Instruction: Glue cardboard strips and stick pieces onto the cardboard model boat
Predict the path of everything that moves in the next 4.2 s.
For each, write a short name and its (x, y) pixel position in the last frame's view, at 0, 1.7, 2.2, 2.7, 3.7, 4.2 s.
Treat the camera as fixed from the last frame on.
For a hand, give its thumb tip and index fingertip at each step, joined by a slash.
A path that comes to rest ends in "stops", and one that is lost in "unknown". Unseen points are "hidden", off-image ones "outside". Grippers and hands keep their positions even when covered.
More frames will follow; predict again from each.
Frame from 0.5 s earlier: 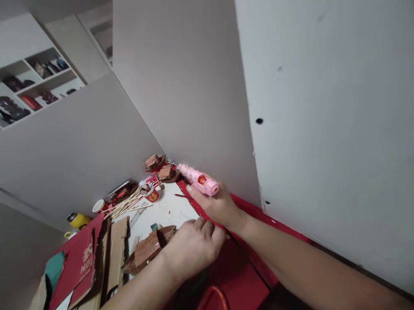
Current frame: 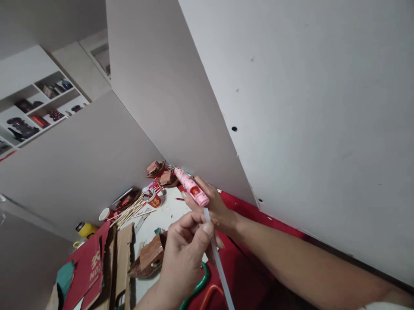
pink hot glue gun: (191, 187) (196, 199) (195, 198) (192, 200) (185, 200) (189, 197)
translucent glue stick: (219, 263) hidden hidden hidden (203, 255) (212, 253)
right hand: (186, 193)/(191, 194) (187, 202)/(185, 193) (192, 199)/(192, 196) (191, 201)/(191, 199) (186, 202)/(188, 202) (191, 197)/(190, 197)

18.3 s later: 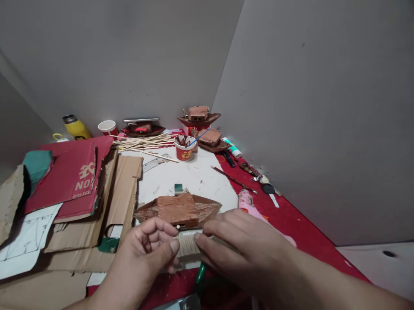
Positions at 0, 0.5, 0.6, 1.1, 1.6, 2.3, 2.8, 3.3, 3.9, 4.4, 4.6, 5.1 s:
small corrugated cardboard strip: (188, 245) (178, 224) (180, 223) (177, 227) (177, 226) (177, 227) (179, 228) (181, 228) (185, 228) stops
left hand: (189, 238)/(178, 239) (159, 217)/(157, 207) (159, 218)/(157, 206) (167, 221)/(162, 201) (168, 220)/(165, 201) (169, 219)/(166, 202) (173, 224)/(168, 203) (179, 234)/(168, 208) stops
right hand: (209, 245)/(199, 247) (206, 226)/(198, 229) (205, 231)/(190, 228) (198, 230)/(185, 230) (193, 234)/(186, 233) (197, 231)/(184, 230) (202, 235)/(185, 231) (200, 232)/(186, 232) (200, 232)/(203, 236) (196, 231)/(209, 240) (196, 232)/(208, 240) (206, 231)/(204, 235)

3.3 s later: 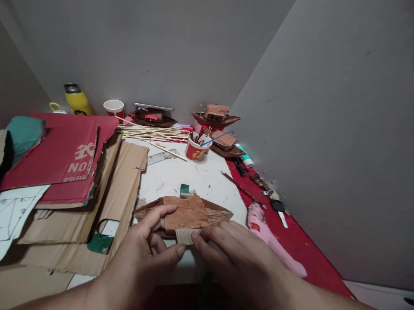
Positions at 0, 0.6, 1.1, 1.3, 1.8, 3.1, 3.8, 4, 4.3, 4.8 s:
small corrugated cardboard strip: (187, 236) (192, 237) (191, 236) (191, 236) (191, 237) (218, 300) (245, 299) (246, 291) (253, 292) (249, 295)
left hand: (185, 243)/(172, 209) (189, 245)/(174, 209) (188, 245)/(171, 208) (186, 245)/(171, 209) (185, 244)/(171, 210) (250, 290)/(214, 286) (249, 289)/outside (242, 286)/outside (247, 286)/outside (251, 285)/outside
right hand: (211, 246)/(193, 242) (210, 245)/(213, 250) (203, 242)/(218, 254) (202, 242)/(216, 254) (213, 243)/(213, 248) (257, 273)/(245, 273) (256, 291)/outside (260, 294)/(269, 306) (260, 291)/(260, 292) (257, 290)/(252, 306)

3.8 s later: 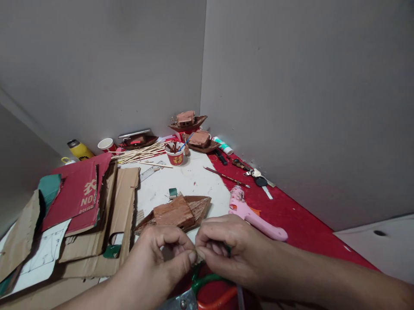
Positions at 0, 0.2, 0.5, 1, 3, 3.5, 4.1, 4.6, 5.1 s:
small corrugated cardboard strip: (196, 257) (198, 253) (200, 251) (196, 254) hidden (178, 236) (188, 247) (185, 254) (178, 231)
left hand: (197, 250)/(195, 268) (194, 250)/(197, 268) (192, 248)/(197, 265) (193, 246)/(193, 266) (188, 253)/(204, 259) (181, 219)/(187, 216) (194, 231)/(195, 222) (184, 229)/(187, 217) (147, 236)/(146, 234)
right hand: (206, 252)/(209, 266) (209, 254)/(210, 258) (207, 251)/(205, 250) (204, 250)/(201, 261) (221, 205)/(221, 214) (225, 249)/(213, 247) (206, 232)/(200, 236) (201, 256)/(199, 264) (192, 232)/(193, 237)

